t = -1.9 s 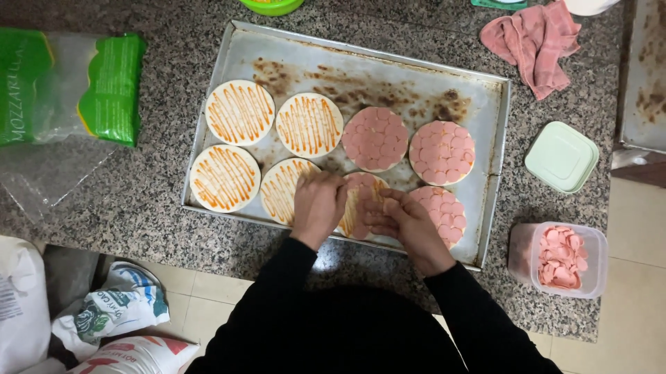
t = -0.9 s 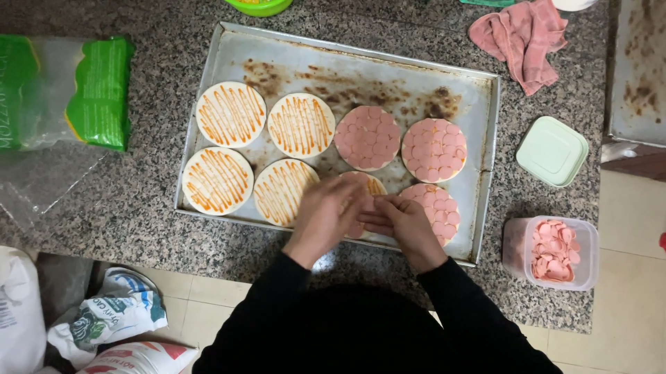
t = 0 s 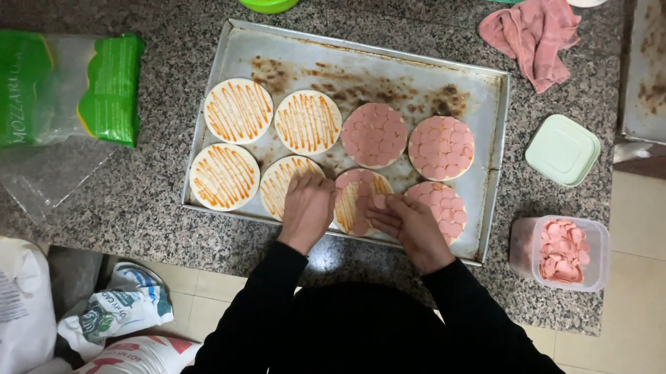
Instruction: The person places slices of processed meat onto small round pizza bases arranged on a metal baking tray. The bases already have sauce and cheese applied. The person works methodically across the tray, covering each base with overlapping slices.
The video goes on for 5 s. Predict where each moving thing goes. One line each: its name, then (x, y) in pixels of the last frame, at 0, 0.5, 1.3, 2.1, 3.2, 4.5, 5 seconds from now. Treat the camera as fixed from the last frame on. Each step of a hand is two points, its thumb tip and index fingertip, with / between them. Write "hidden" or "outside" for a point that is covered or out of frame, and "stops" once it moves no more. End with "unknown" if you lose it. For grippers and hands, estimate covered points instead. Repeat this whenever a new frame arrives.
small stack of pink meat slices: (380, 202) (377, 205) (362, 218) (368, 215) hidden hidden hidden
small stack of pink meat slices: hidden hidden hidden hidden (582, 243) (417, 233) (389, 221)
left hand: (337, 197)/(334, 193) (336, 193)/(327, 192) (334, 210)/(332, 206) (333, 207)/(325, 211) (407, 244)/(392, 258) (417, 245)/(413, 244) (322, 219)/(318, 223)
right hand: (386, 196)/(380, 200) (383, 198)/(377, 202) (358, 216)/(353, 210) (372, 206)/(361, 206) (581, 237)/(580, 234) (423, 227)/(410, 229) (385, 217)/(388, 221)

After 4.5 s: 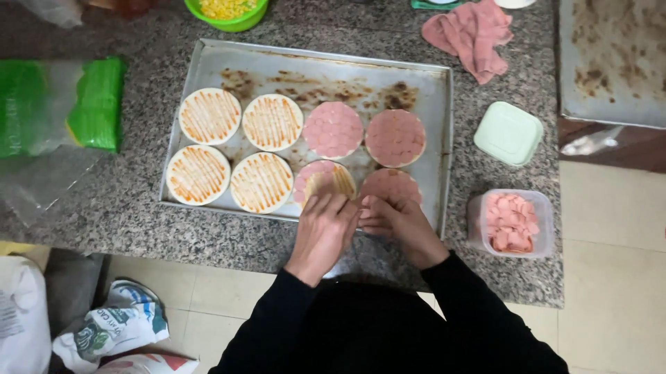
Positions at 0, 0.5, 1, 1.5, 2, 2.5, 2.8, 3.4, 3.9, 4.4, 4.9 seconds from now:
small stack of pink meat slices: (365, 208) (345, 202) (346, 204) (330, 212) (340, 215) (340, 214) (333, 206) (342, 198) (342, 198) hidden hidden
round pink meat slice: hidden hidden hidden (324, 207) (300, 205) (307, 210) hidden hidden hidden hidden hidden
left hand: (360, 214)/(356, 214) (281, 203)/(280, 209) (303, 206)/(297, 205) (321, 204)/(320, 208) (297, 206)/(297, 211) (311, 211)/(305, 216) (321, 204)/(316, 204) (311, 174)/(312, 171) (314, 174)/(309, 177) (382, 225)/(380, 222) (611, 289)/(624, 229)
right hand: (368, 200)/(362, 207) (340, 198)/(345, 203) (343, 205)/(344, 205) (324, 215)/(326, 207) (337, 218)/(337, 206) (342, 212)/(344, 208) (337, 202)/(334, 202) (343, 190)/(339, 191) (344, 190)/(340, 195) (381, 165)/(368, 171) (593, 242)/(566, 196)

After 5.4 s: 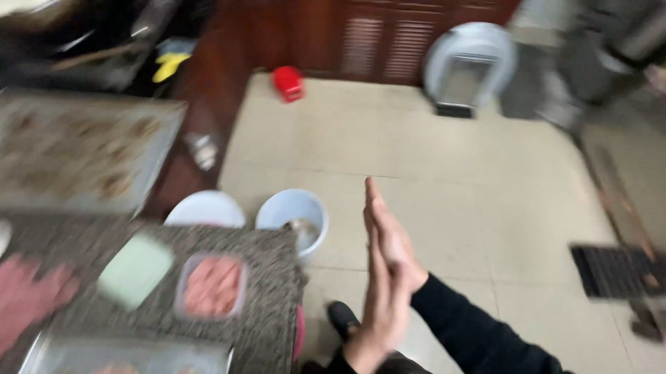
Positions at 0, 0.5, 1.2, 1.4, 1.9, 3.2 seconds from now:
left hand: (391, 254)/(372, 206) (543, 204)/(541, 191) outside outside outside outside
right hand: (372, 209)/(367, 183) (541, 239)/(530, 214) outside outside outside outside

